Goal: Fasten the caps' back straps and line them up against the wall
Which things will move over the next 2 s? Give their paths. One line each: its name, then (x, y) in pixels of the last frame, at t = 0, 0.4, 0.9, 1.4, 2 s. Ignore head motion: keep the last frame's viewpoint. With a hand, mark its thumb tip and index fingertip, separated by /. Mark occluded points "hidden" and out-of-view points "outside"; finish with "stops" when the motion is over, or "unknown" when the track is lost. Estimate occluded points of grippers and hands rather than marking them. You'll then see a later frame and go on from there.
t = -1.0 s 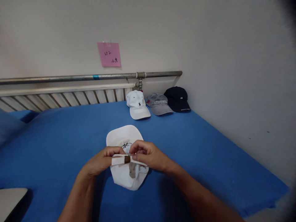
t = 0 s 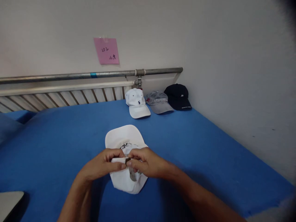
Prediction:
white CK logo cap: (127, 158) (127, 159) (126, 160) (127, 167) (127, 174)
left hand: (127, 165)/(122, 166) (127, 159)/(121, 164) (119, 159)/(115, 163) (119, 174)/(117, 177) (111, 172)/(114, 175)
right hand: (129, 162)/(132, 166) (128, 157)/(132, 163) (133, 169)/(135, 168) (136, 167)/(135, 161) (137, 156)/(138, 153)

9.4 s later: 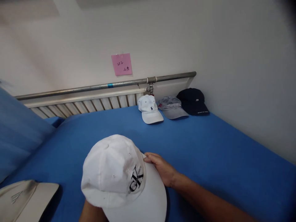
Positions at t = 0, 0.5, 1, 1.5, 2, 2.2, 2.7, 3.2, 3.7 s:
white CK logo cap: (123, 179) (123, 177) (136, 156) (137, 152) (136, 156) (139, 159) (140, 160) (140, 160) (145, 158)
right hand: (144, 161)/(150, 161) (145, 160)/(148, 161) (150, 148)/(147, 149) (153, 145)/(148, 146) (159, 135)/(155, 139) (158, 136)/(156, 139) (157, 138)/(156, 140) (156, 137)/(154, 138) (159, 137)/(156, 137)

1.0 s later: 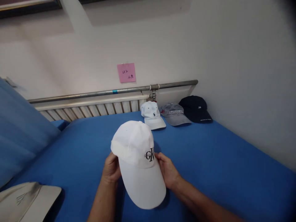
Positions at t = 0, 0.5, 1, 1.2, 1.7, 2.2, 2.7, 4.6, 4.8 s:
white CK logo cap: (138, 162) (139, 158) (140, 162) (143, 165) (143, 166) (143, 166) (148, 165) (158, 154) (156, 152)
left hand: (121, 148)/(123, 140) (123, 145)/(127, 140) (117, 141)/(127, 138) (119, 143)/(127, 140) (120, 142)/(125, 138) (118, 144)/(121, 138) (125, 144)/(129, 141) (142, 158)/(145, 154) (143, 160)/(145, 153)
right hand: (152, 154)/(149, 156) (155, 152)/(150, 152) (161, 142)/(157, 146) (161, 143)/(158, 146) (159, 145)/(158, 147) (158, 144)/(156, 145) (161, 144)/(159, 143) unknown

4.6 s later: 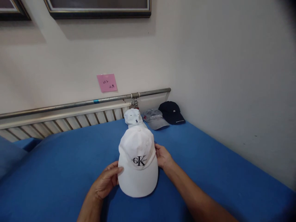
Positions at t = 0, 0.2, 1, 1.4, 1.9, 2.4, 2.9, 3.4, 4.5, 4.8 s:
white CK logo cap: (138, 160) (136, 159) (113, 144) (112, 128) (113, 123) (114, 127) stops
left hand: (124, 167)/(127, 162) (124, 169)/(127, 161) (108, 157)/(108, 152) (118, 159)/(116, 156) (122, 158)/(119, 157) (122, 158)/(120, 157) (122, 160)/(120, 158) (114, 173)/(113, 169) outside outside

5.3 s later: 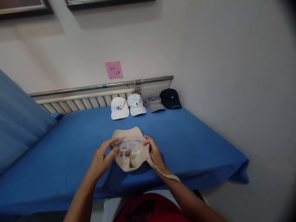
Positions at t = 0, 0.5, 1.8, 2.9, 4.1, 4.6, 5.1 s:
beige cap: (130, 149) (128, 150) (124, 127) (123, 125) (123, 127) stops
left hand: (117, 148)/(117, 140) (118, 160)/(121, 159) (123, 131)/(121, 134) stops
right hand: (141, 147)/(143, 145) (156, 172)/(147, 165) (127, 121)/(127, 122) (123, 129)/(123, 131) (124, 133)/(124, 135) stops

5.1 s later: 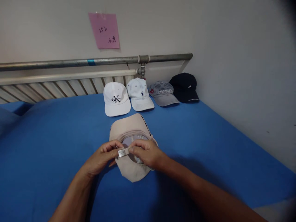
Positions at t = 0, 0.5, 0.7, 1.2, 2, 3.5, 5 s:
left hand: (123, 149)/(122, 152) (123, 148)/(122, 148) (123, 148)/(122, 148) (122, 149)/(121, 148) (121, 152)/(119, 152) (117, 151)/(122, 151) (125, 164)/(122, 168)
right hand: (129, 149)/(130, 154) (128, 151)/(129, 156) (130, 151)/(129, 154) (129, 151)/(130, 149) (129, 156)/(128, 151) (126, 159)/(126, 150) (126, 164)/(129, 167)

